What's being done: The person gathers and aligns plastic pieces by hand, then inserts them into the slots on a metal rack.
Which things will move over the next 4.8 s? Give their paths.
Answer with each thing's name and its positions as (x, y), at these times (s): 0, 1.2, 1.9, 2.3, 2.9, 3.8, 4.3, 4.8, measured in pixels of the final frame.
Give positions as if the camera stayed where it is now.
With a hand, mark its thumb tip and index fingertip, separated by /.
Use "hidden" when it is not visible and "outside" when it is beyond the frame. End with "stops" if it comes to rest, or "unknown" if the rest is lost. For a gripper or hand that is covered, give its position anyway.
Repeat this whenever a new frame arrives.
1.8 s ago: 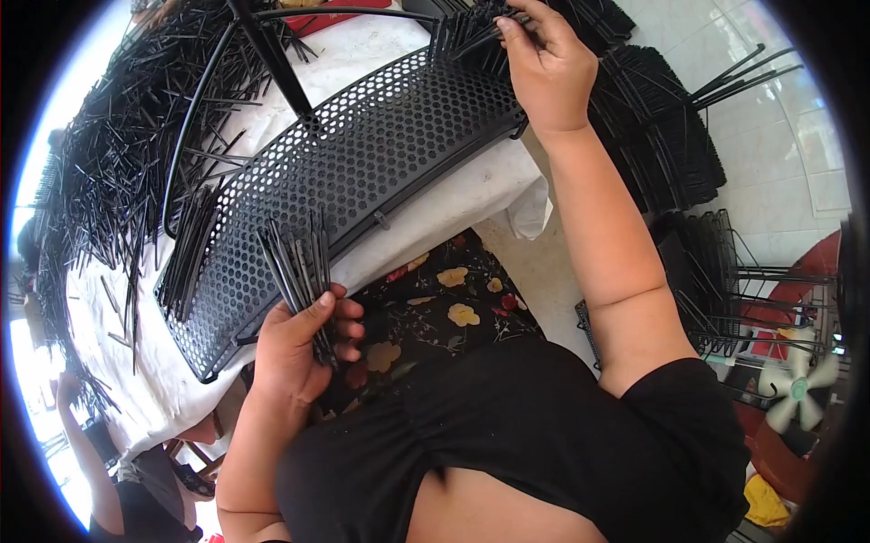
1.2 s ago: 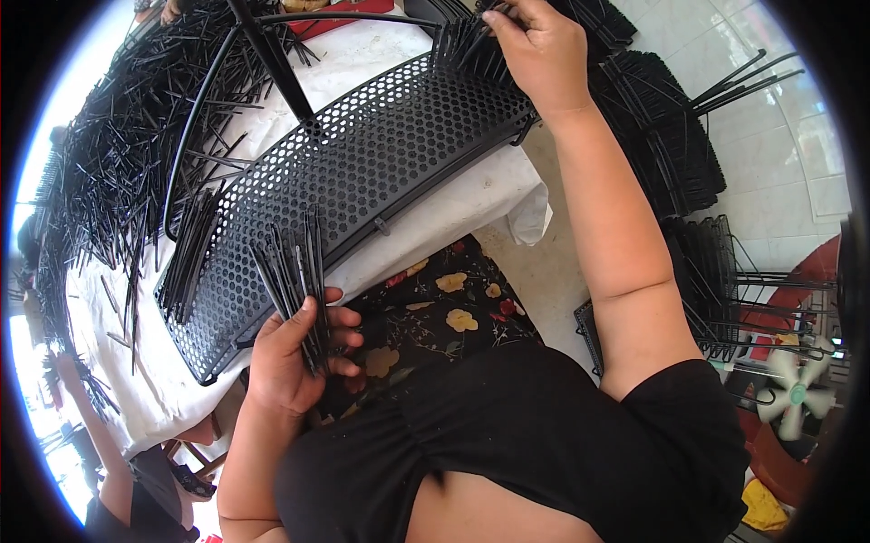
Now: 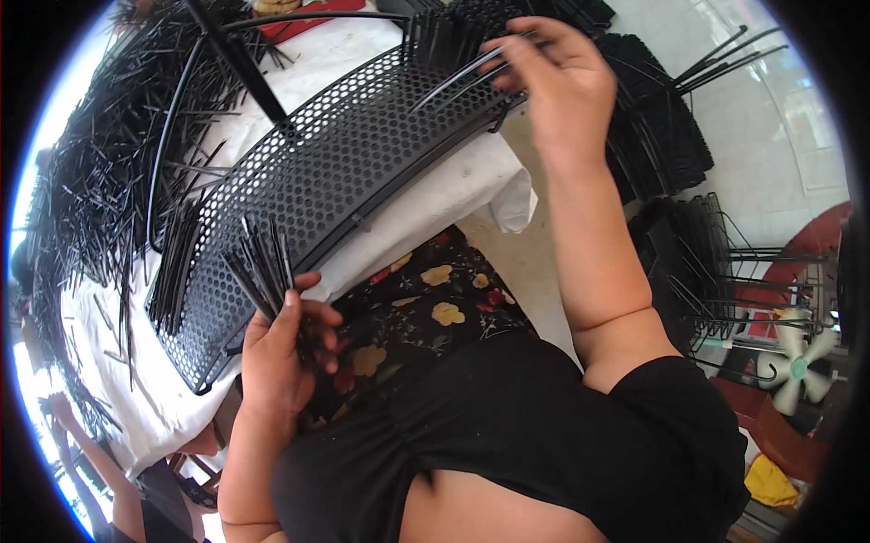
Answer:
bundle of black plastic sticks: (269, 278) (274, 286) (286, 280) (291, 274) (291, 271) (311, 270) (284, 279) (272, 282)
left hand: (291, 293)/(315, 283) (291, 302)/(306, 295) (305, 296)/(317, 297) (313, 296)/(324, 294) (310, 291)/(329, 287) (337, 284)/(351, 279) (318, 286)/(324, 276) (317, 291)/(319, 281)
right hand: (513, 40)/(509, 24) (511, 21)/(511, 3) (519, 9)/outside (515, 23)/(503, 2) (538, 40)/(558, 3) (338, 230)/(329, 209) (319, 223)/(300, 192) (314, 230)/(303, 213)

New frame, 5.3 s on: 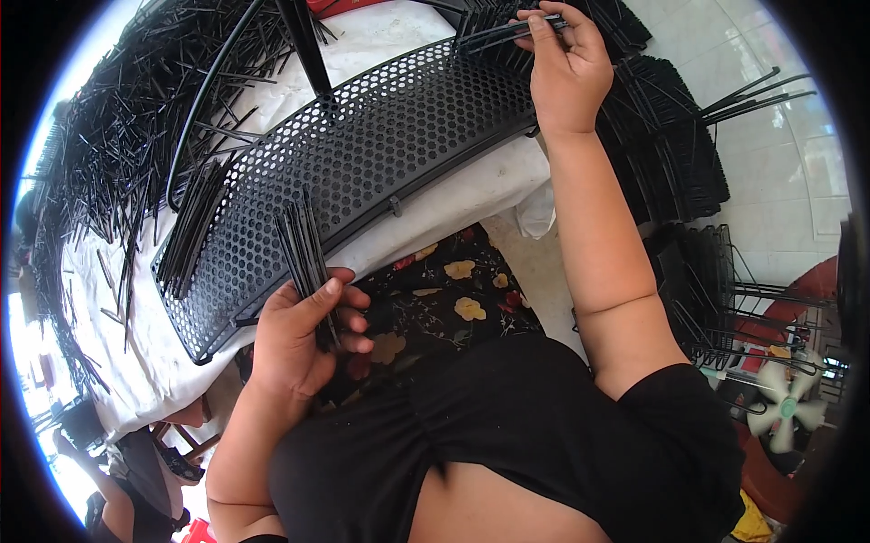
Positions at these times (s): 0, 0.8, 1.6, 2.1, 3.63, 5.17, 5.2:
bundle of black plastic sticks: (304, 255) (308, 258) (309, 252) (350, 245) (378, 273) (536, 52) (536, 52)
small bunch of black plastic sticks: (506, 34) (488, 25) (435, 3) hidden hidden hidden hidden
left hand: (332, 277)/(344, 275) (318, 276)/(341, 269) (321, 276)/(336, 272) (362, 279)/(383, 271) (359, 284)/(363, 280) (285, 267)/(285, 223) (285, 268)/(286, 223)
right hand: (535, 18)/(537, 5) (498, 2)/outside outside (342, 231)/(327, 192) (367, 244)/(355, 228) (562, 29)/(562, 20) (559, 29)/(560, 20)

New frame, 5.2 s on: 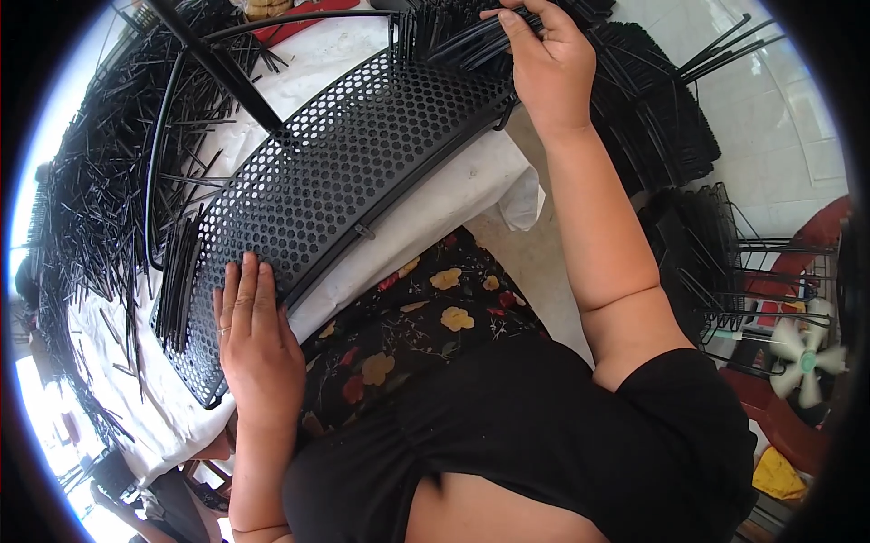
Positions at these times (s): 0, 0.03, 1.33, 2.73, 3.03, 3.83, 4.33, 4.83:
bundle of black plastic sticks: (483, 41) (482, 41) (477, 34) (483, 41) (472, 43) (424, 15) hidden hidden
right hand: (504, 11)/(504, 1) (502, 12)/(502, 1) (501, 1)/outside (513, 12)/outside (489, 17)/(484, 4) (431, 4)/outside (464, 6)/outside (489, 55)/(488, 41)

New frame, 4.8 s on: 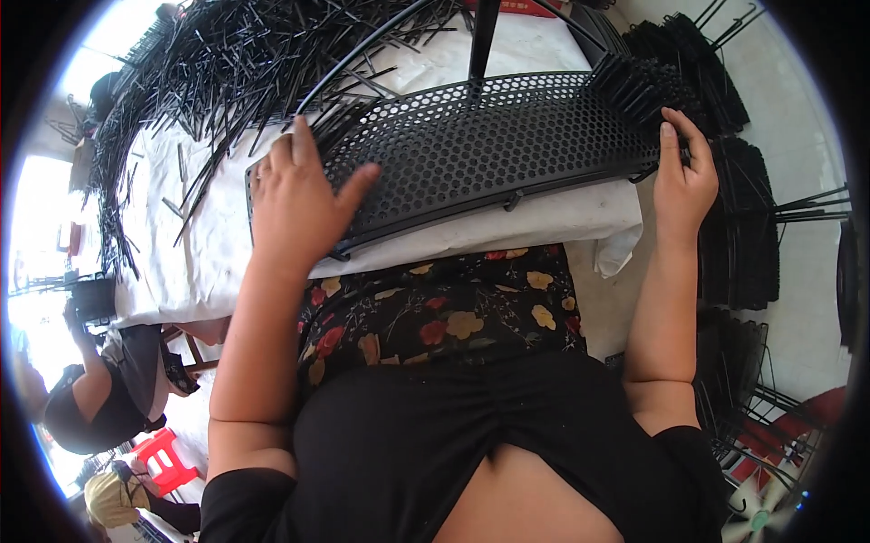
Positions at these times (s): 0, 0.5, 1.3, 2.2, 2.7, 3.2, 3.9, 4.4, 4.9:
bundle of black plastic sticks: (333, 132) (402, 304) (410, 238) (396, 264) (395, 246) (394, 234) (398, 226) stops
small bunch of black plastic sticks: hidden hidden hidden (440, 254) (445, 244) (466, 241) (694, 141) (673, 110) hidden
left hand: (368, 168)/(294, 121) (399, 260)/(391, 241) (420, 266)/(433, 247) (415, 276)/(447, 259) (429, 275)/(436, 265) (405, 265)/(411, 259) (401, 255)/(406, 254) stops
right hand: (664, 124)/(667, 113) (630, 146)/(635, 123) (464, 220)/(460, 220) (422, 227)/(421, 225) (441, 215)/(438, 179) (475, 198)/(461, 182) (725, 138)/(731, 126) (681, 101)/(685, 83) (691, 99)/(687, 83)

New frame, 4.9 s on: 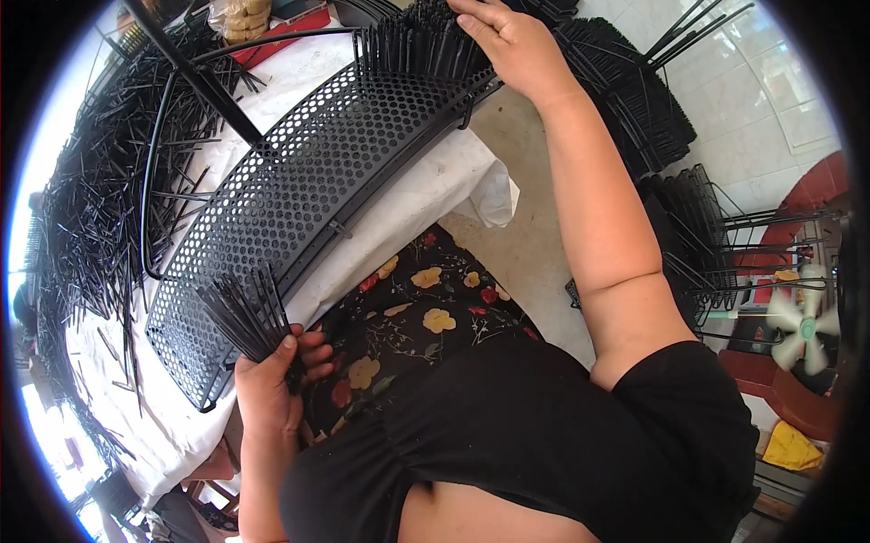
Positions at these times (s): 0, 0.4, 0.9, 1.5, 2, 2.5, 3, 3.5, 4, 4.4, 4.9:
bundle of black plastic sticks: (254, 320) (253, 319) (256, 321) (273, 321) (267, 331) (270, 345) (265, 333) (260, 332) (259, 322) (250, 320) (251, 320)
small bunch of black plastic sticks: hidden hidden hidden (300, 296) (302, 303) (299, 328) (306, 327) (317, 322) (323, 269) (411, 42) (401, 52)
left hand: (287, 335)/(295, 328) (291, 336)/(296, 328) (290, 334)/(299, 326) (297, 325)/(312, 308) (297, 342)/(312, 307) (292, 358)/(315, 329) (309, 350)/(318, 334) (314, 351)/(319, 335) (308, 348)/(313, 334) (292, 340)/(300, 329) (293, 339)/(300, 330)
right hand: (462, 14)/(455, 2) (442, 38)/(430, 9) (459, 21)/(449, 2) (283, 304)/(288, 308) (286, 301)/(285, 302) (273, 324)/(270, 318) (268, 298)/(250, 277) (288, 297)/(266, 279) (311, 216)/(292, 215) (442, 7)/outside (420, 16)/(413, 8)

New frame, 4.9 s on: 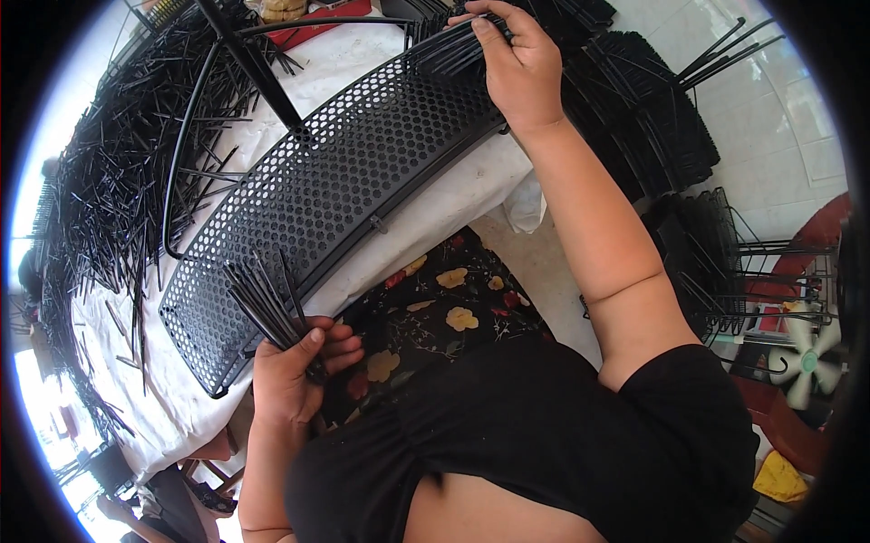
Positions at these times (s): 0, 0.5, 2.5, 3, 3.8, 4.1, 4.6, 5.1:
bundle of black plastic sticks: (275, 307) (276, 305) hidden (294, 303) (291, 326) (301, 332) (297, 337) (293, 331)
small bunch of black plastic sticks: (455, 50) (447, 53) (430, 30) hidden hidden hidden hidden hidden
right hand: (479, 17)/(471, 8) (465, 18)/(457, 10) (437, 17)/(445, 3) (326, 272)/(358, 265) (308, 310)/(311, 306) (305, 306)/(307, 300) (290, 321)/(289, 314) (283, 323)/(279, 310)

